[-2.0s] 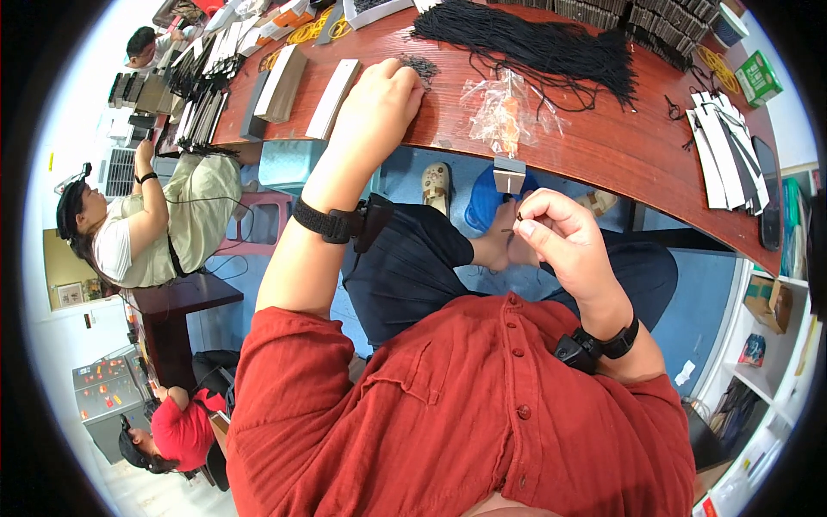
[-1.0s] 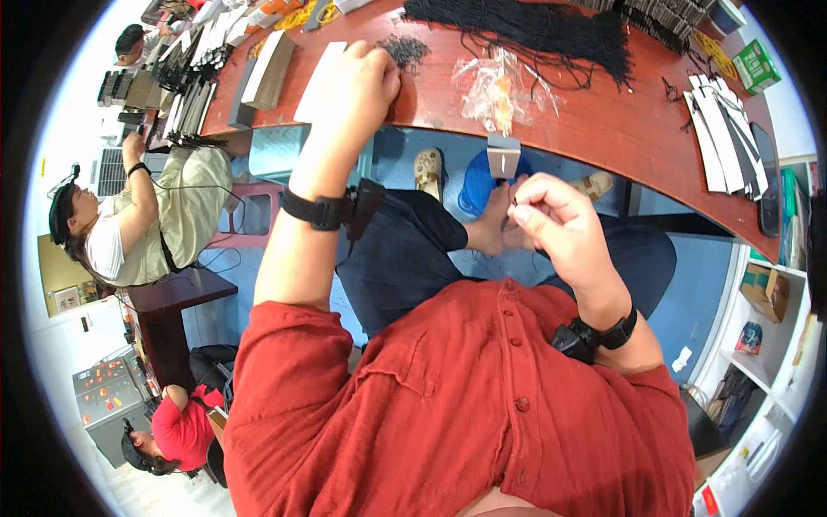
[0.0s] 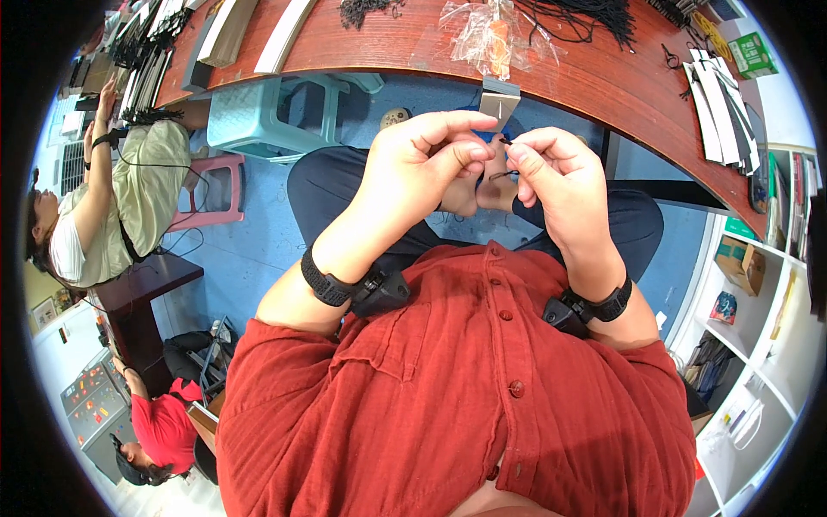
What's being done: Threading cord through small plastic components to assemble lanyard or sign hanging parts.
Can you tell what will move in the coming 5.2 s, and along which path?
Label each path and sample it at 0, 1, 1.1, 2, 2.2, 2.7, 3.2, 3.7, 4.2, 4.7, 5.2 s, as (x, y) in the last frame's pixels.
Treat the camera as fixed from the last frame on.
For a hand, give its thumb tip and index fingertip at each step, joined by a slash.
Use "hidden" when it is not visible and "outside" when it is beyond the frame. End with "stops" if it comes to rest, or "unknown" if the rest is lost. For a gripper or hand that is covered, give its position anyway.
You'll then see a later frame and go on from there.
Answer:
black cord: (505, 169) (507, 172) (506, 173) (498, 177) (503, 172) (482, 169) (482, 194) (475, 197) (488, 178) (509, 176) (512, 167)
left hand: (480, 150)/(482, 135) (492, 157)/(481, 159) (492, 159)/(483, 157) (490, 156)/(488, 142) (493, 150)/(499, 134) (475, 144)/(484, 136) (490, 207)/(486, 206) (481, 215)/(478, 214) (479, 186)/(475, 182) (480, 181)/(476, 179) (485, 162)/(476, 159)
right hand: (512, 151)/(506, 148) (509, 153)/(513, 157) (509, 151)/(511, 156) (507, 158)/(502, 149) (509, 149)/(499, 143) (485, 177)/(486, 181) (490, 190)/(498, 185) (489, 203)/(485, 197) (495, 180)/(496, 180) (494, 191)/(496, 172) (499, 159)/(499, 153)

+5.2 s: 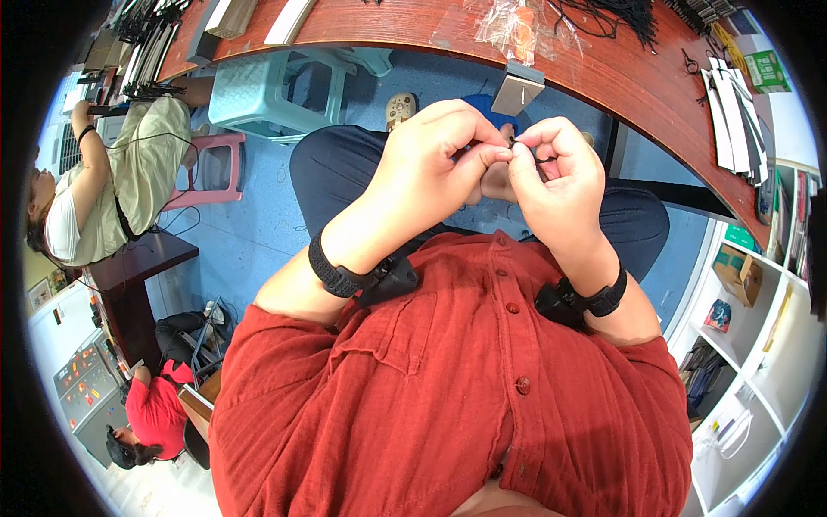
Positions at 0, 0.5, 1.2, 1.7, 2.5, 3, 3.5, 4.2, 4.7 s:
black cord: (530, 155) (528, 159) (514, 148) (514, 159) (511, 159) (506, 162) (515, 159) (509, 157) (498, 172)
left hand: (503, 148)/(494, 144) (494, 157)/(498, 142) (481, 135)/(481, 138) (494, 154)/(493, 152) (499, 161)/(500, 140) (490, 159)/(491, 152) (493, 158)/(487, 158) (500, 165)/(495, 167) (484, 152)/(488, 154)
right hand: (517, 146)/(517, 140) (512, 156)/(511, 149) (521, 153)/(524, 155) (516, 162)/(515, 150) (512, 159)/(510, 149) (509, 156)/(507, 149) (503, 165)/(509, 156) (506, 158)/(509, 155) (498, 165)/(500, 164)

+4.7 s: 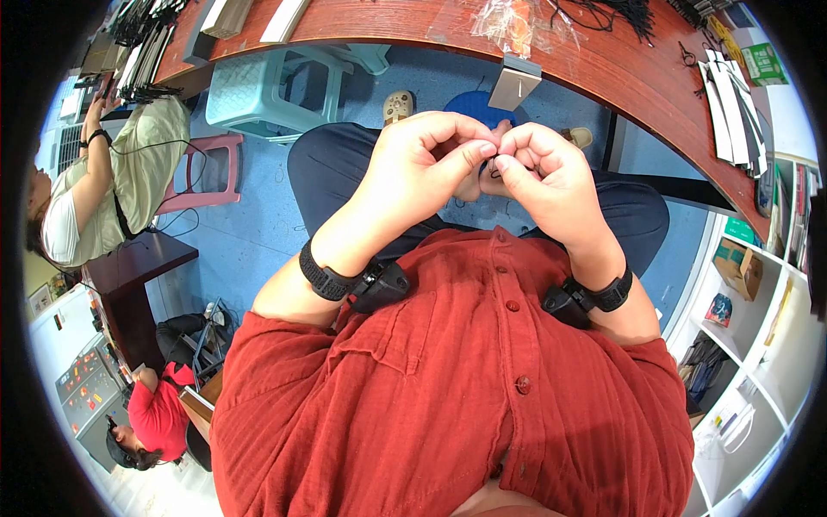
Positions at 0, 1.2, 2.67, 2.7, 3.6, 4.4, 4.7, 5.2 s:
black cord: (496, 165) (493, 156) (522, 104) (522, 104) (527, 136) (529, 152) (511, 168) (591, 119)
paper tag strip: (514, 88) (514, 88) (519, 90) (519, 90) (502, 111) (504, 124) (508, 158) (512, 210)
left hand: (482, 146)/(486, 148) (475, 146)/(477, 148) (494, 122)/(503, 73) (494, 123)/(504, 74) (497, 154)/(512, 141) (509, 169)/(531, 154) (490, 185)/(502, 169) (471, 112)/(477, 123)
right hand: (496, 159)/(498, 158) (510, 160)/(505, 171) (527, 117)/(539, 92) (528, 119)/(539, 90) (517, 145)/(518, 167) (512, 163)/(511, 178) (497, 176)/(495, 152) (499, 199)/(507, 188)

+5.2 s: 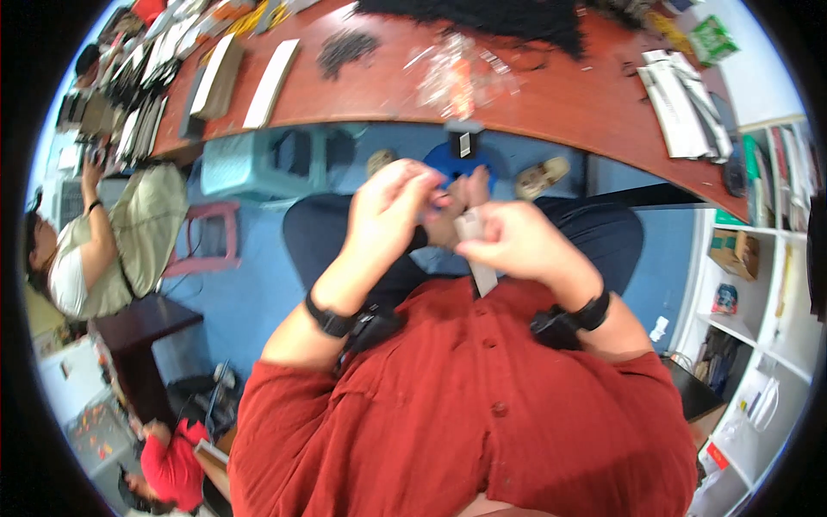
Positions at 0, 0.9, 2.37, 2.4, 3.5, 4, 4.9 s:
black cord: (539, 156) (639, 63) hidden hidden hidden hidden hidden
paper tag strip: (478, 255) (680, 85) hidden hidden hidden hidden hidden
paper tag strip: hidden (269, 54) (464, 154) (464, 152) (458, 146) stops
black cord: hidden hidden (492, 59) (490, 52) (472, 156) (469, 194) (477, 187)
left hand: (427, 174)/(436, 182) (265, 84)/(241, 64) (455, 166)/(453, 164) (455, 165)/(453, 163) (351, 107)/(366, 97) (465, 177)/(478, 173) (412, 110)/(409, 99)
right hand: (467, 247)/(475, 235) (657, 93)/(669, 69) (514, 76)/(513, 72) (515, 63)/(511, 58) (576, 187)/(574, 183) (483, 190)/(481, 188) (483, 186)/(478, 189)

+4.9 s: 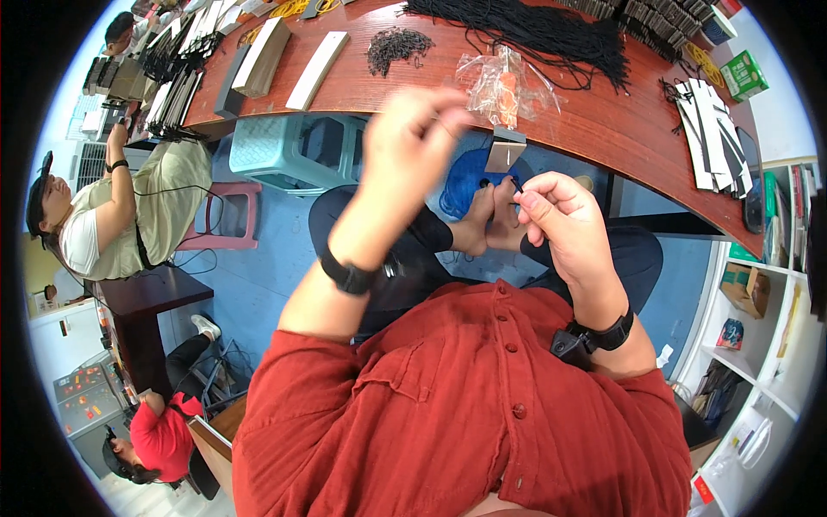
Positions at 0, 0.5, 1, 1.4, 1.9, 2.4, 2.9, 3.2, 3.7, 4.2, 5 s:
black cord: (516, 196) (508, 193) (513, 194) (516, 195) (522, 194) (522, 202) (516, 209) (517, 203) (506, 211) (501, 210) (506, 202)
small black pin: hidden hidden (406, 66) (449, 101) (514, 166) (522, 172) (514, 187) (518, 183) (506, 173) (504, 169) hidden
left hand: (461, 114)/(459, 103) (408, 62)/(399, 60) (400, 64)/(399, 56) (422, 64)/(421, 55) (502, 173)/(500, 161) (509, 185)/(512, 181) (507, 188)/(503, 180) (507, 182)/(514, 166) (505, 182)/(512, 181) (503, 181)/(509, 178) (494, 230)/(491, 228)
right hand: (523, 196)/(517, 198) (520, 204)/(516, 203) (521, 205)/(516, 204) (523, 191)/(521, 190) (530, 186)/(531, 189) (529, 178)/(522, 179) (516, 195)/(514, 191) (521, 192)/(517, 187) (520, 188)/(510, 190) (516, 187)/(505, 189) (517, 200)/(519, 197)

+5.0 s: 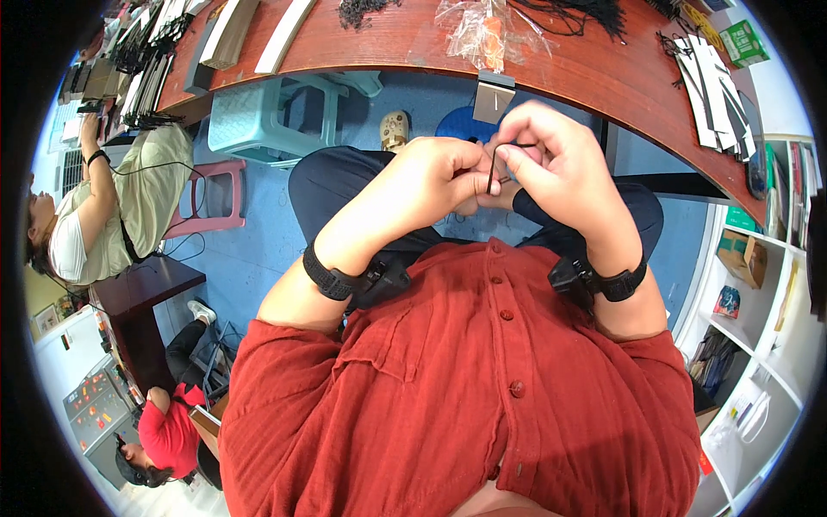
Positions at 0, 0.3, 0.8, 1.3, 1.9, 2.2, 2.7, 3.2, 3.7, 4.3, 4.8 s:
black cord: (496, 153) (480, 180) (483, 173) (483, 168) (515, 165) (518, 154) (508, 161) (499, 155) (486, 177) (493, 196) (484, 157)
left hand: (484, 184)/(481, 182) (486, 182)/(484, 192) (477, 179)/(472, 174) (476, 171)/(474, 172) (479, 171)/(471, 163) (480, 159)/(470, 151) (473, 162)/(475, 149) (470, 152)/(467, 146) (478, 160)/(473, 157) (483, 182)/(491, 151) (471, 157)/(473, 157)
right hand: (508, 150)/(510, 146) (495, 180)/(491, 169) (489, 161)/(485, 153) (495, 178)/(501, 173) (492, 169)/(491, 162) (493, 152)/(497, 148) (490, 165)/(489, 155) (506, 154)/(502, 150) (499, 167)/(491, 157) (490, 162)/(479, 164) (521, 143)/(506, 144)

